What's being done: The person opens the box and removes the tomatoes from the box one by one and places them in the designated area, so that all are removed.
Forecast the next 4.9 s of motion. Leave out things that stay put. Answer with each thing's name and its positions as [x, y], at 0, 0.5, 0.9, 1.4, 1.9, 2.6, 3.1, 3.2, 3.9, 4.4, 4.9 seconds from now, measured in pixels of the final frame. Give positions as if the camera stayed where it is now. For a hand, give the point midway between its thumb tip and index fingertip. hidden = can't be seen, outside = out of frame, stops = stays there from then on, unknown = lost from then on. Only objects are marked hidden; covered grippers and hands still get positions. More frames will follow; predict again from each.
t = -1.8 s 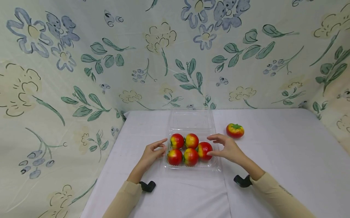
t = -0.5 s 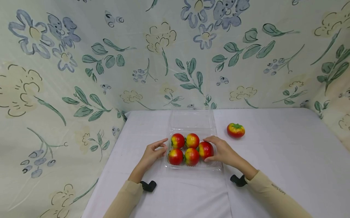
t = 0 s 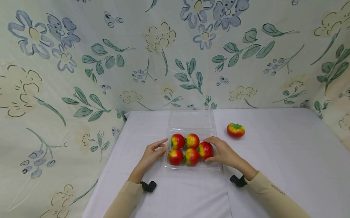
red and yellow tomato: [206, 151] [206, 150] [206, 149] [206, 148] [207, 147] [210, 146] [212, 144] [213, 144] [222, 141] [228, 142] [231, 142]
right hand: [207, 151] [207, 151] [207, 150] [208, 149] [211, 148] [214, 146] [217, 144] [218, 144] [229, 140] [234, 141] [238, 143]

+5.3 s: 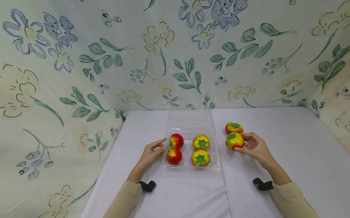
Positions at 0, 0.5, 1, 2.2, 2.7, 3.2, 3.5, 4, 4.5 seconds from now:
red and yellow tomato: [235, 142] [243, 140] [247, 138] [255, 132] stops
right hand: [242, 143] [250, 141] [254, 138] [262, 131] [263, 127] stops

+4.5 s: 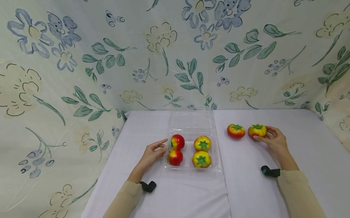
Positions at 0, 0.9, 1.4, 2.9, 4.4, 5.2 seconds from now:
right hand: [265, 129] [269, 130] [275, 128] [240, 132] [213, 140] [209, 143]

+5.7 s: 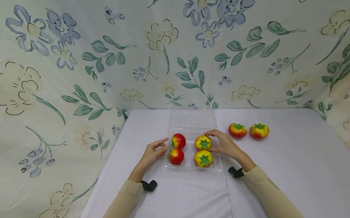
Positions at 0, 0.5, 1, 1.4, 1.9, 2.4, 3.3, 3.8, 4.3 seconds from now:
red and yellow tomato: [203, 143] [203, 143] [203, 143] [204, 142] [204, 140] [205, 139] [215, 139] [220, 138] [225, 139]
right hand: [209, 143] [209, 144] [209, 144] [210, 142] [211, 140] [213, 140] [223, 139] [228, 138] [233, 139]

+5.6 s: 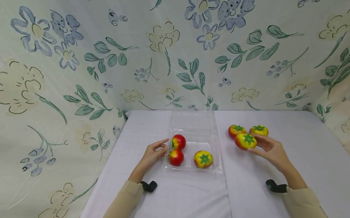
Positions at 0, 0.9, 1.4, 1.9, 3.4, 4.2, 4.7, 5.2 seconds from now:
red and yellow tomato: [246, 142] [260, 142] [269, 142] [275, 143] [284, 136] [283, 132] stops
right hand: [254, 143] [270, 144] [279, 144] [285, 143] [294, 137] [293, 133] stops

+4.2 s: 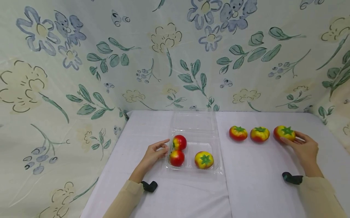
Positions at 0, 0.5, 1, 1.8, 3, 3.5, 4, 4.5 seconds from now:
right hand: [294, 135] [295, 134] [294, 135] [294, 134] [300, 137] [291, 140] [279, 142] [259, 145]

